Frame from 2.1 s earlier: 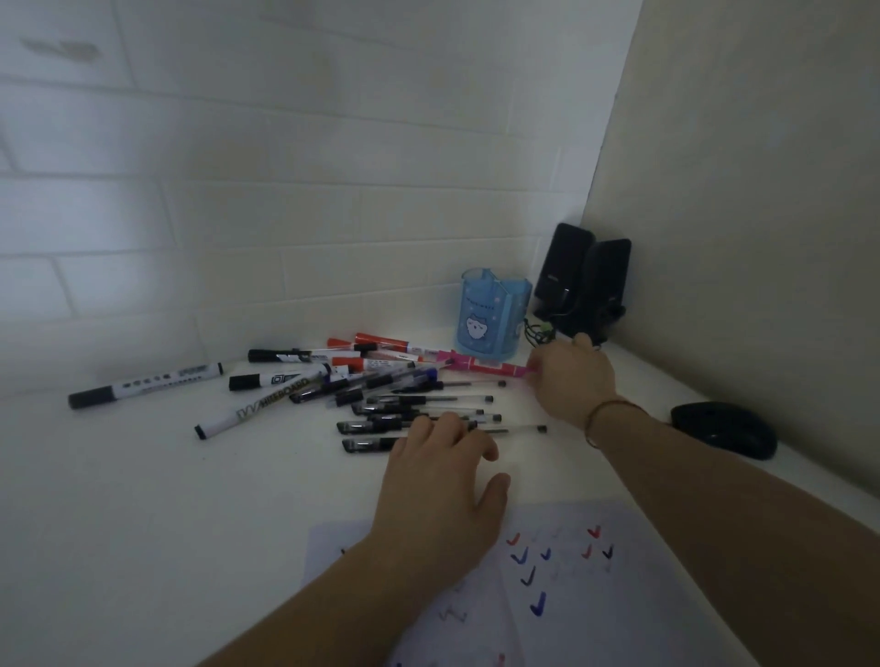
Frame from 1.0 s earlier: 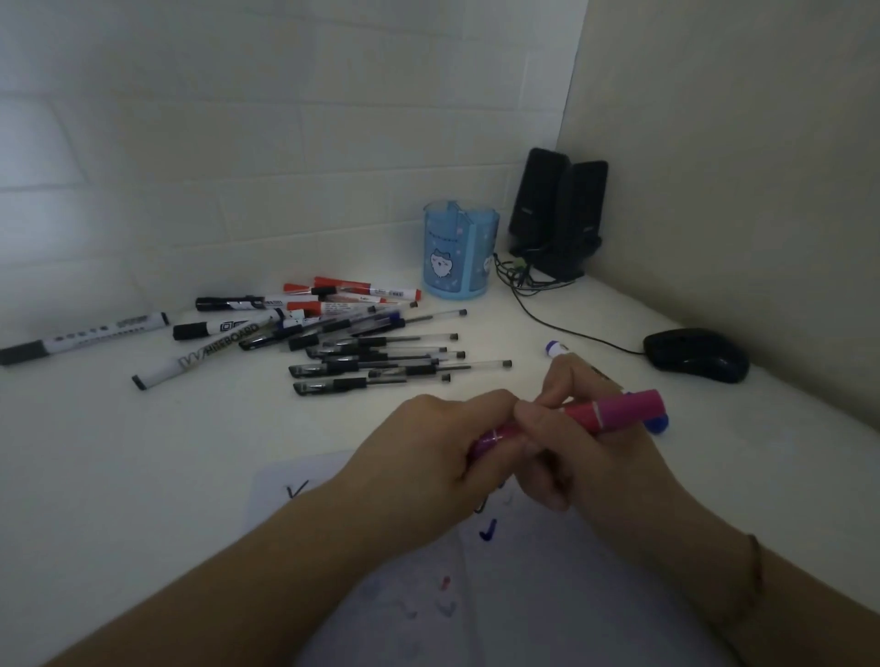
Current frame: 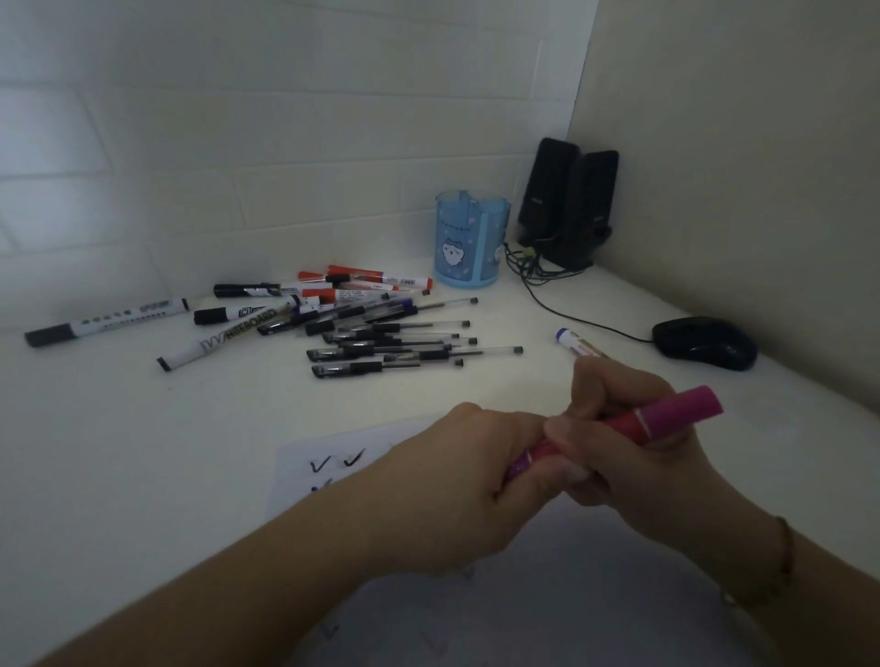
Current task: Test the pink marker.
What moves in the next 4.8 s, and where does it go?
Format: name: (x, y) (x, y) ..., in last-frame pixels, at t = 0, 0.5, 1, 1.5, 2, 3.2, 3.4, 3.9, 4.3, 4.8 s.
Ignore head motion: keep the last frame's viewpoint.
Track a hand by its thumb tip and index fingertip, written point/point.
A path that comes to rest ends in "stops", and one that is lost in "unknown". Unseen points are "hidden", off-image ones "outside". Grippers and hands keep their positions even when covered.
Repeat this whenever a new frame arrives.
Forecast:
pink marker: (616, 432) (605, 445) (636, 390) (603, 426) (637, 377) (595, 406) (597, 418) (543, 390) (535, 436) (540, 427)
pink marker cap: (517, 468) (504, 466) (457, 357) (475, 382) (477, 385) (491, 393) (492, 405) (458, 379) (473, 420) (477, 411)
left hand: (580, 458)/(569, 476) (588, 496)/(528, 493) (454, 362)/(485, 364) (495, 402)/(492, 365) (488, 404)/(496, 367) (512, 387)/(523, 400) (513, 391)/(523, 407) (494, 381)/(497, 376) (461, 334)/(491, 371) (469, 335)/(502, 377)
right hand: (558, 424)/(598, 438) (548, 440)/(588, 444) (571, 410)/(580, 411) (527, 439)/(574, 450) (608, 353)/(585, 383) (567, 377)/(564, 401) (564, 394)/(566, 411) (574, 383)/(560, 390) (526, 461)/(508, 430) (530, 443)/(492, 413)

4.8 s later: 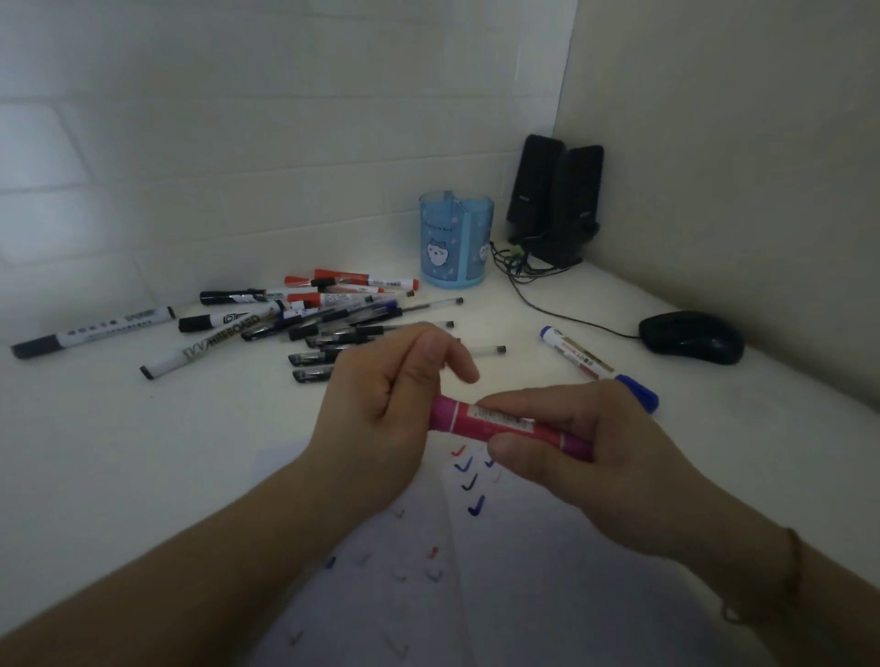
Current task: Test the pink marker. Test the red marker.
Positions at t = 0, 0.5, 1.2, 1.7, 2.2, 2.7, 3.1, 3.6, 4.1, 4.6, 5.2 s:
pink marker: (506, 426) (638, 348) (631, 350) (686, 339) hidden outside outside hidden hidden hidden hidden
pink marker cap: (440, 413) (609, 330) (603, 333) (814, 485) outside outside hidden hidden hidden hidden hidden
black gel pen: (478, 351) (478, 351) (478, 351) (478, 351) (478, 351) (478, 351) (478, 351) (478, 351) (447, 342) (453, 354) (385, 361)
left hand: (431, 336)/(468, 377) (463, 397)/(455, 378) (435, 388)/(428, 366) (458, 402)/(451, 388) (815, 562)/(779, 489) outside outside (464, 384)/(450, 371) (438, 356)/(425, 338) (441, 365)/(435, 350) (419, 373)/(412, 361)
right hand: (489, 443)/(454, 414) (640, 348)/(645, 356) (622, 375)/(639, 342) (648, 337)/(677, 362) outside outside outside (534, 349)/(522, 325) (507, 330)/(510, 335) (516, 366)/(522, 362) (415, 278)/(407, 267)

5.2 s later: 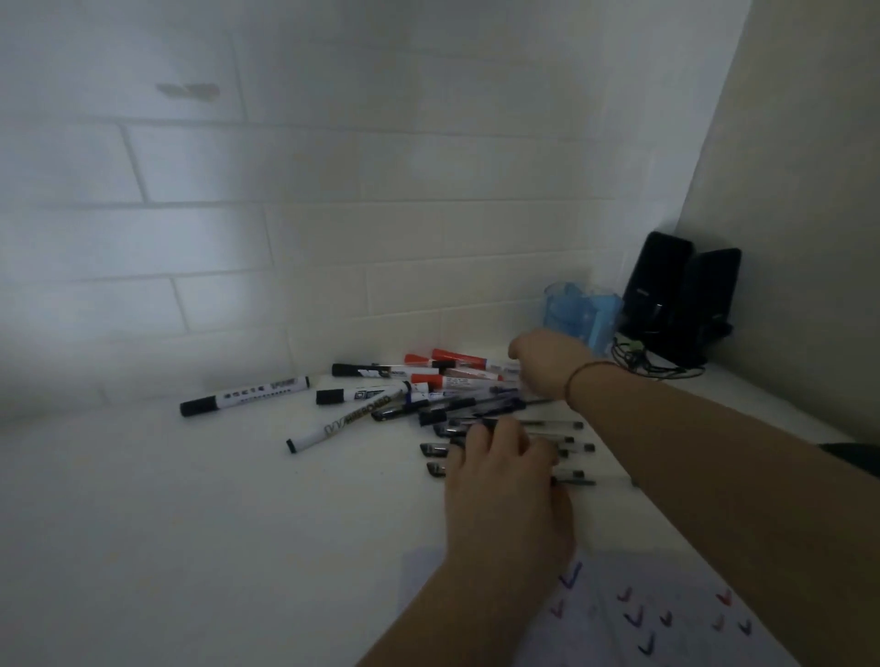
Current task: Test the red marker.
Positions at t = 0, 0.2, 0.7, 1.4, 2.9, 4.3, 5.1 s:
white marker with red grip: (476, 360) (477, 354) (721, 474) outside outside (846, 501) hidden
red marker cap: (444, 353) (443, 352) (654, 490) hidden (685, 551) outside hidden
left hand: (562, 488)/(554, 472) (563, 489)/(552, 471) (670, 493)/(640, 474) (694, 549)/(712, 535) (683, 555)/(715, 501) (610, 506)/(587, 470) (621, 498)/(587, 495)
right hand: (531, 367)/(520, 354) (523, 357)/(522, 353) (809, 445)/(749, 468) (790, 503)/(820, 524) (846, 570)/(798, 563) (851, 504)/(860, 514) (503, 369)/(498, 368)

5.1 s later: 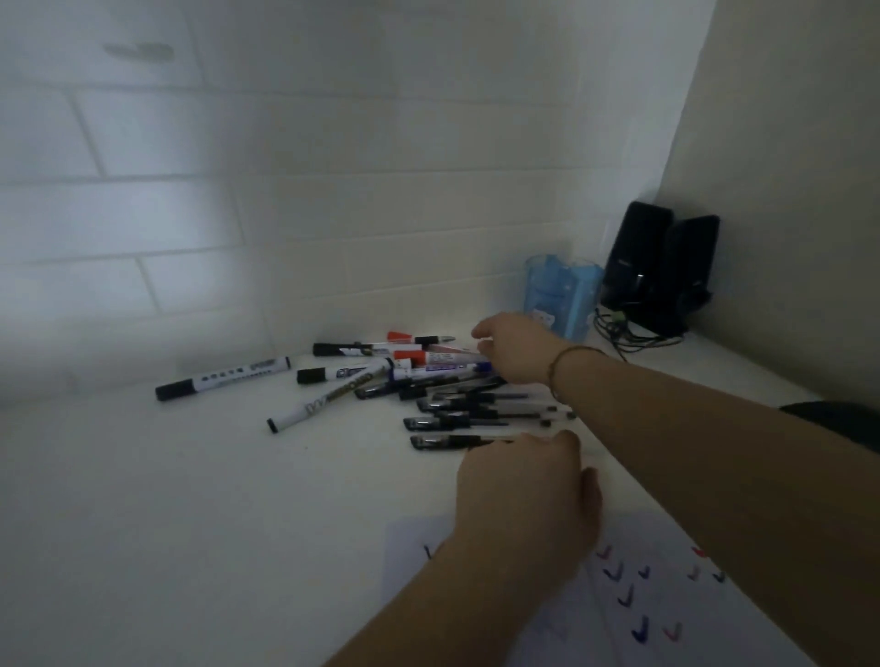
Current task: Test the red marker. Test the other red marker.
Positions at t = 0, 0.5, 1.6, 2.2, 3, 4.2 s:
slim white marker with red ends: (435, 344) (454, 347) outside outside outside (825, 549)
slim red marker cap: (400, 337) (413, 341) hidden (610, 466) (653, 495) (695, 516)
left hand: (600, 460)/(568, 459) (566, 456)/(545, 482) (755, 545)/(713, 549) (634, 459)/(646, 449) (642, 494)/(668, 471) (670, 494)/(693, 492)
right hand: (486, 342)/(481, 342) (491, 340)/(498, 342) (769, 553)/(776, 556) (726, 555)/(790, 595) (829, 533)/(766, 528) (772, 535)/(747, 527)

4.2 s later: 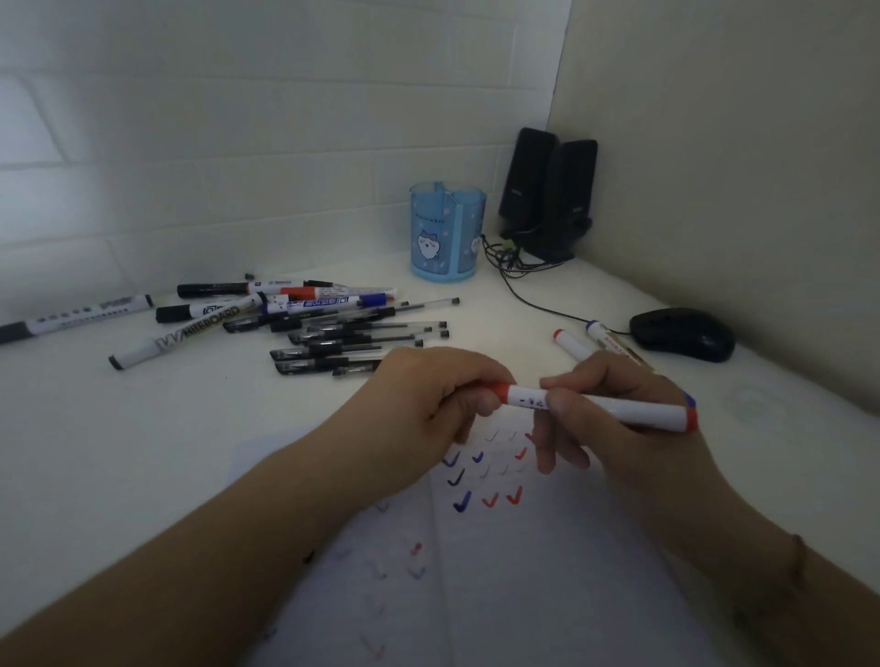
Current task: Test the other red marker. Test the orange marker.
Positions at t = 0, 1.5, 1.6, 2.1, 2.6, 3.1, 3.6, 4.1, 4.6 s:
slim white marker with red ends: (591, 406) hidden hidden hidden (663, 391) stops
orange-red whiteboard marker: (333, 293) (333, 293) (342, 292) (424, 286) (578, 403) (587, 404) (676, 330) (596, 392) (583, 404)
orange-red marker cap: (298, 293) (298, 293) (303, 294) (340, 319) (395, 358) (489, 422) (474, 409) (462, 398) (453, 389)
open lined notebook: (440, 550) (440, 550) (440, 550) (440, 550) (440, 550) (440, 550) (441, 542) (414, 512) (411, 509)
left hand: (493, 382)/(516, 380) (412, 364)/(400, 330) (411, 365)/(399, 330) (425, 326)/(373, 256) (518, 412)/(528, 394) (545, 419)/(549, 400) (521, 573)/(532, 409) (486, 503)/(502, 369) (457, 400)/(479, 358)
right hand: (552, 399)/(544, 400) (389, 282)/(377, 271) (399, 290)/(395, 288) (473, 252)/(467, 255) (506, 374)/(526, 392) (531, 380)/(575, 405) (614, 317)/(621, 334) (509, 395)/(539, 403) (505, 410)/(542, 422)

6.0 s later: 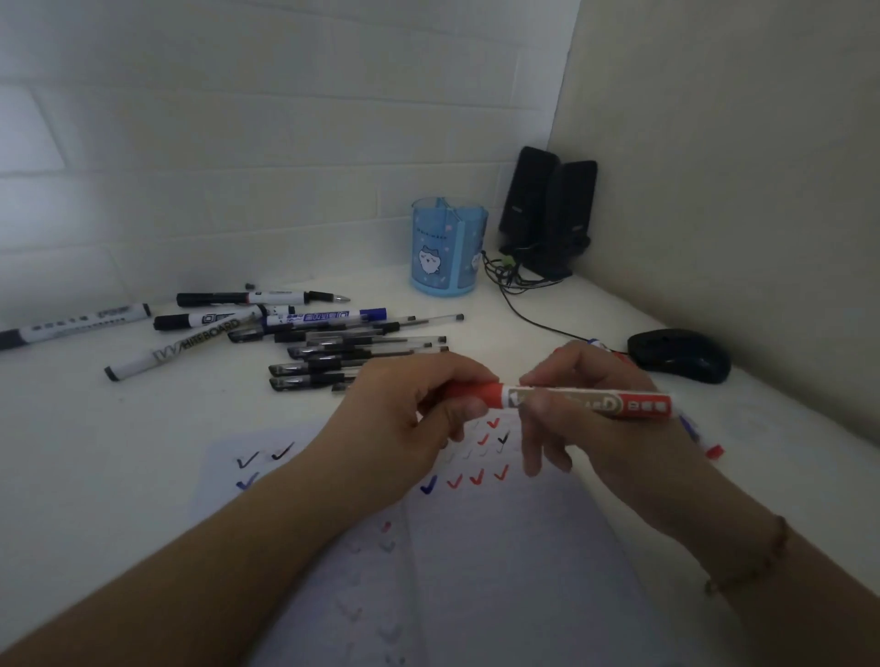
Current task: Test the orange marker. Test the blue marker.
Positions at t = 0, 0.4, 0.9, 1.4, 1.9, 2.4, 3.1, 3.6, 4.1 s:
orange-red whiteboard marker: (564, 400) (600, 321) (604, 380) (542, 387) (589, 387) hidden hidden hidden hidden
orange-red marker cap: (472, 395) (604, 256) (590, 346) (514, 363) (568, 366) hidden hidden hidden hidden
white marker with blue cap: (327, 316) (327, 316) (327, 316) (327, 316) (327, 316) (327, 316) (327, 321) (349, 319) (360, 310)
left hand: (481, 395)/(500, 374) (485, 414)/(487, 368) (482, 419)/(485, 386) (463, 404)/(464, 380) (402, 376)/(400, 348) (373, 362)/(384, 344) (370, 364)/(371, 343) (376, 361)/(377, 351) (380, 363)/(380, 353)
right hand: (531, 393)/(527, 388) (656, 407)/(596, 304) (690, 330)/(691, 314) (539, 398)/(532, 401) (590, 395)/(597, 400) (434, 322)/(427, 313) (384, 305)/(377, 289) (380, 310)/(375, 299) (405, 309)/(398, 303)

